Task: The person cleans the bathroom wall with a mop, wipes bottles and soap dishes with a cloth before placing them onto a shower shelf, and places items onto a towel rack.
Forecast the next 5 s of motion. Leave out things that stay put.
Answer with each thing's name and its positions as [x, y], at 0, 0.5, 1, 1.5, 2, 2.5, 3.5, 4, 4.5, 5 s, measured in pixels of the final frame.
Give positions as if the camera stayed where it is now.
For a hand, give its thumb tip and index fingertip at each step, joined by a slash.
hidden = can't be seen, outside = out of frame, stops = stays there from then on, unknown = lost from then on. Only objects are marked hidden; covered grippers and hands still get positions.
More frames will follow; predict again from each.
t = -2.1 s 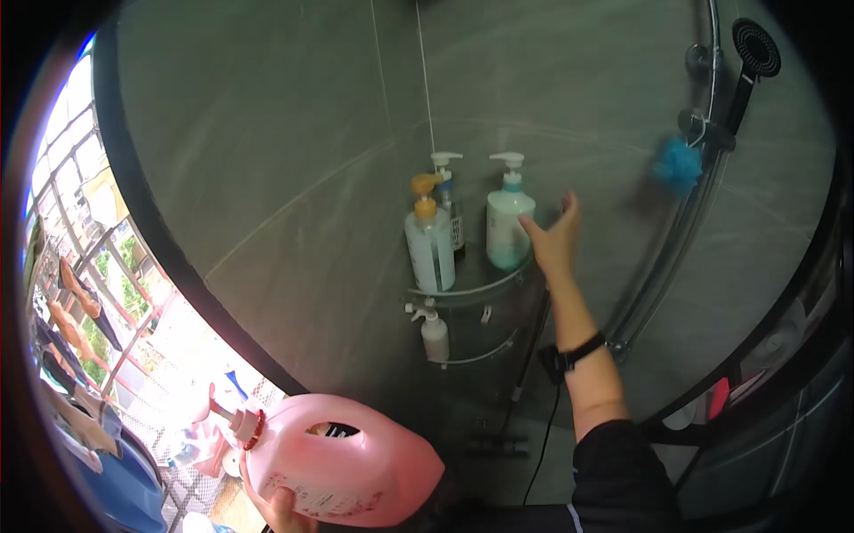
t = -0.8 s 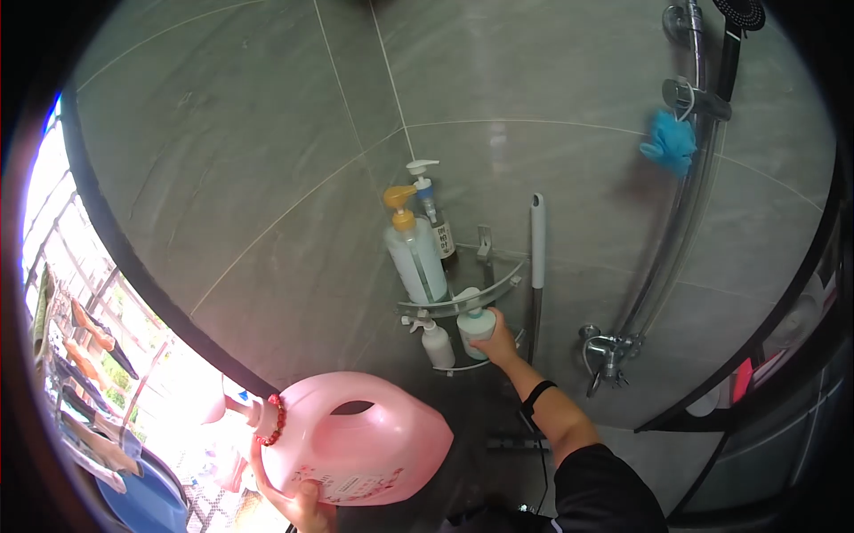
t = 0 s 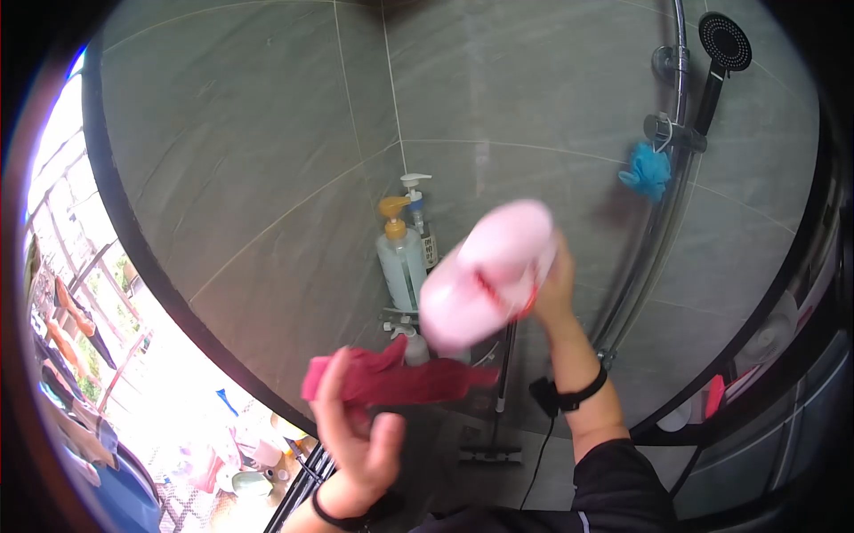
large pink pump bottle: [486, 277] [459, 239] [466, 239] stops
mint-green bottle with white pump: [453, 340] [451, 342] [451, 342] [449, 354] [394, 414] [369, 445] [356, 428] [376, 462] [461, 356] [445, 334]
crimson cleaning cloth: [394, 380] [201, 491] [166, 489] [227, 499] [379, 457] [349, 484] [330, 476] [348, 475] [350, 472] [289, 502]
left hand: [400, 419]/[339, 353] [198, 521]/[153, 474] [197, 498]/[174, 467] [219, 476]/[217, 459] [374, 450]/[343, 401] [360, 485]/[321, 449] [331, 468]/[320, 421] [328, 443]/[342, 434] [323, 452]/[338, 452] [256, 484]/[275, 478]
right hand: [516, 257]/[529, 228] [485, 210]/[488, 197] [468, 339]/[477, 330] [443, 358]/[448, 348] [366, 417]/[369, 411] [348, 417]/[349, 412] [336, 396]/[340, 402] [349, 497]/[356, 484] [453, 363]/[454, 357] [434, 304]/[435, 294]

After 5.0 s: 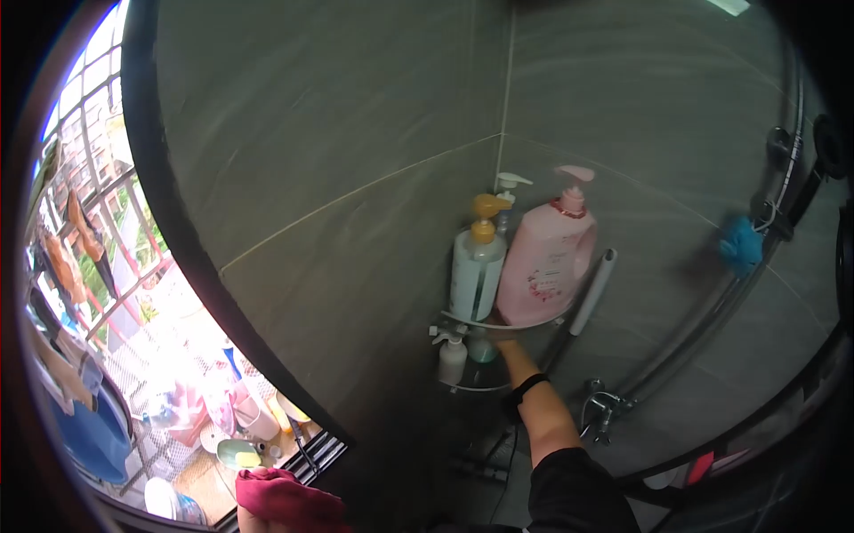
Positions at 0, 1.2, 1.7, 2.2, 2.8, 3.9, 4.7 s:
mint-green bottle with white pump: [482, 345] [476, 366] stops
pale blue bottle with yellow pump: [476, 272] [470, 267] [473, 269] [418, 412] [436, 419] [526, 350] hidden
crimson cleaning cloth: [288, 502] [227, 530] [309, 512] [383, 520] [389, 478] [299, 512] [222, 511]
left hand: [255, 477]/[277, 474] outside/[246, 512] outside/[263, 450] [418, 520]/[343, 434] [400, 453]/[399, 454] [307, 508]/[303, 504] outside/[191, 521]
right hand: [481, 313]/[484, 302] [449, 263]/[498, 224] [439, 297]/[498, 267] [394, 525]/[403, 411] [392, 478]/[467, 429] [514, 361]/[535, 354] [220, 483]/[209, 488]

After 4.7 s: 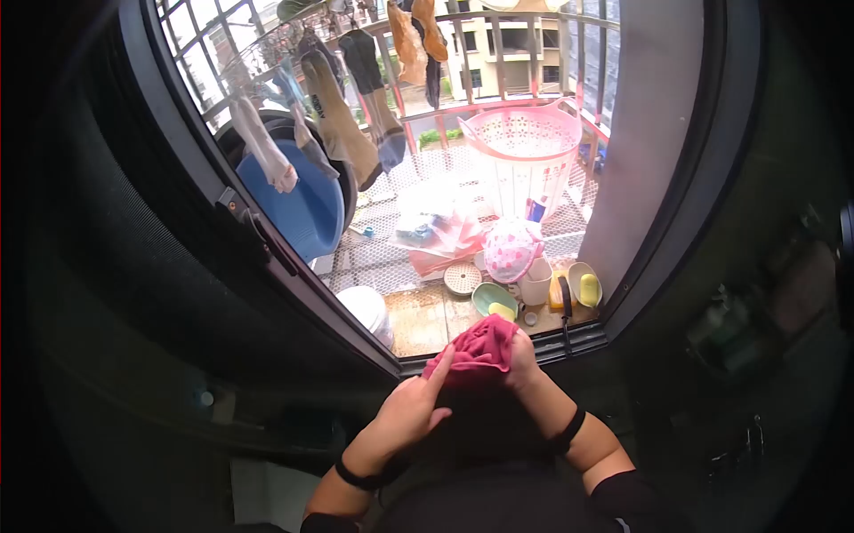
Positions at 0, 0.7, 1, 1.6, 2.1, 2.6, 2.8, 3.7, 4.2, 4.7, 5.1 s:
crimson cleaning cloth: [478, 350] [444, 333] [444, 333] [444, 333] [444, 333] [444, 333] [444, 333] [444, 333] [444, 333] [444, 333] hidden
white lidded tub with blue label: [364, 313] [354, 309] [321, 307] [321, 298] [321, 298] [321, 298] [321, 298] [321, 298] hidden hidden hidden
round pink-patterned mesh laundry bag: [512, 249] [512, 249] [512, 249] [508, 244] [471, 335] [378, 409] [400, 398] hidden hidden outside hidden
clear plastic pouch with printed label: [430, 220] [430, 220] [430, 220] [430, 220] [430, 220] [428, 217] [426, 233] hidden hidden outside hidden
pink plastic package with white contents: [451, 251] [451, 251] [451, 251] [451, 251] [451, 251] [451, 251] [451, 251] hidden hidden [465, 355] outside
left hand: [450, 412]/[451, 348] [322, 448]/[315, 422] [319, 457]/[310, 436] [381, 422]/[388, 383] [428, 352]/[431, 308] [367, 431]/[361, 402] [381, 402]/[367, 384] unknown
right hand: [496, 321]/[477, 322] [364, 305]/[380, 301] [331, 314]/[342, 311] [511, 231]/[524, 218] [472, 298]/[474, 294] [435, 233]/[440, 234] [428, 223]/[425, 218] unknown

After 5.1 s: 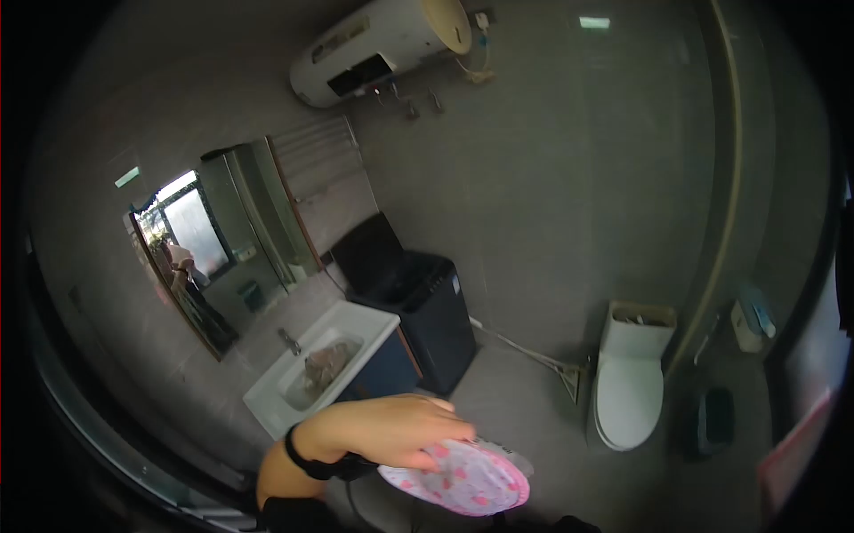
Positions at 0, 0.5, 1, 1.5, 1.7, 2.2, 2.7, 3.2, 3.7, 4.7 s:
round pink-patterned mesh laundry bag: [460, 477] [370, 265] [356, 214] [331, 186] [327, 189] [311, 150] [320, 103] [340, 120] [345, 145] [347, 132]
clear plastic pouch with printed label: [511, 460] hidden hidden hidden hidden [320, 173] [312, 125] hidden hidden [324, 124]
pink plastic package with white contents: hidden [549, 204] [348, 191] [323, 167] [317, 182] [299, 140] [321, 96] [325, 101] [327, 135] [364, 134]
folding metal towel rack: [318, 157] [318, 157] [318, 157] [318, 157] [303, 149] [297, 155] [297, 154] [321, 170] stops
left hand: [444, 466]/[465, 443] [367, 264]/[368, 221] [358, 210]/[337, 187] [320, 181]/[310, 174] [312, 184]/[306, 177] [307, 126]/[304, 122] [328, 85]/[325, 87] [332, 109]/[332, 108] [338, 148]/[343, 135] [341, 135]/[342, 125]

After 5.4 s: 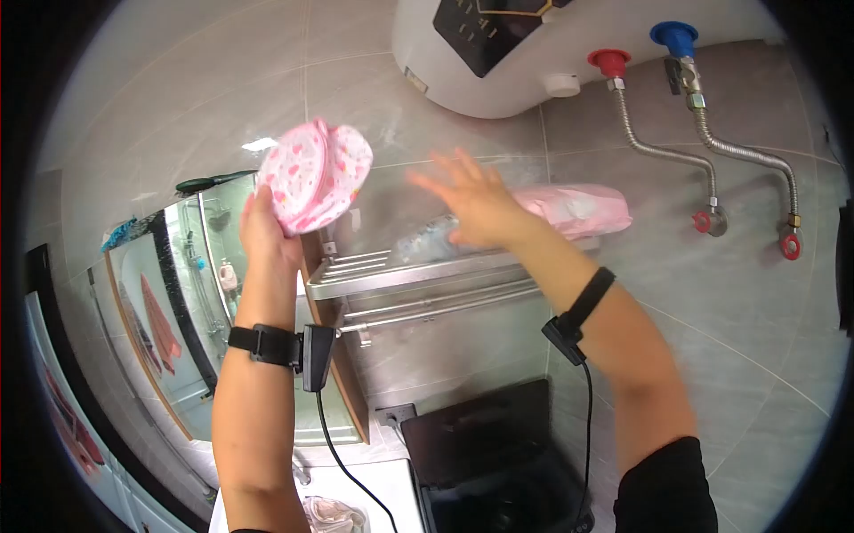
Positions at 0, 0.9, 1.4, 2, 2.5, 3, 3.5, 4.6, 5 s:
round pink-patterned mesh laundry bag: [312, 176] [385, 253] hidden hidden hidden hidden hidden hidden hidden
left hand: [269, 184]/[270, 178] [360, 244]/[344, 231] unknown
right hand: [460, 208]/[436, 185] [470, 258]/[450, 231] [338, 516]/[310, 505] unknown

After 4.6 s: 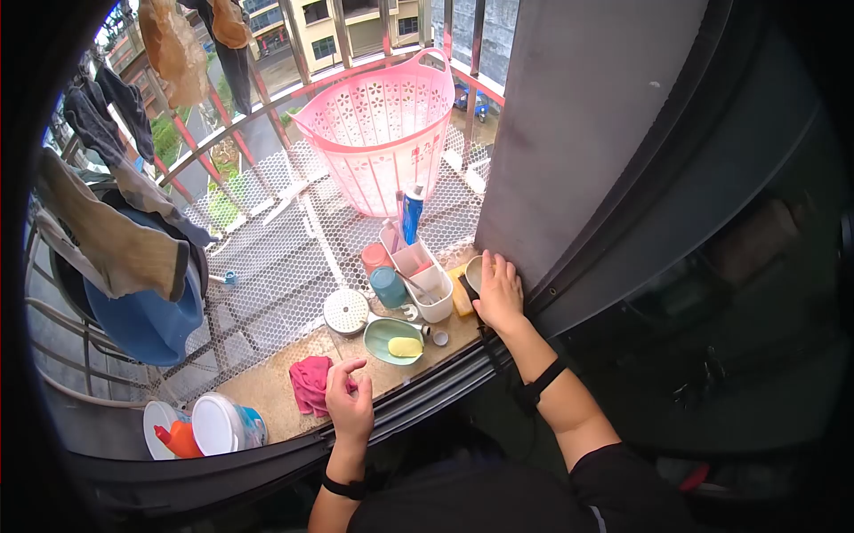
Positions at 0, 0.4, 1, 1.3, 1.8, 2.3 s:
green soap dish with yellow soap: [394, 341] [394, 341] [381, 358] [402, 368] [444, 367] [481, 382]
left hand: [365, 381]/[361, 364] [378, 360]/[358, 345] [380, 368]/[374, 351] [395, 382]/[393, 361] [394, 393]/[392, 374] [358, 393]/[355, 378]
right hand: [477, 302]/[489, 252] [451, 312]/[456, 296] [393, 390]/[394, 331] [405, 399]/[419, 338] [437, 399]/[465, 340] [486, 414]/[495, 349]

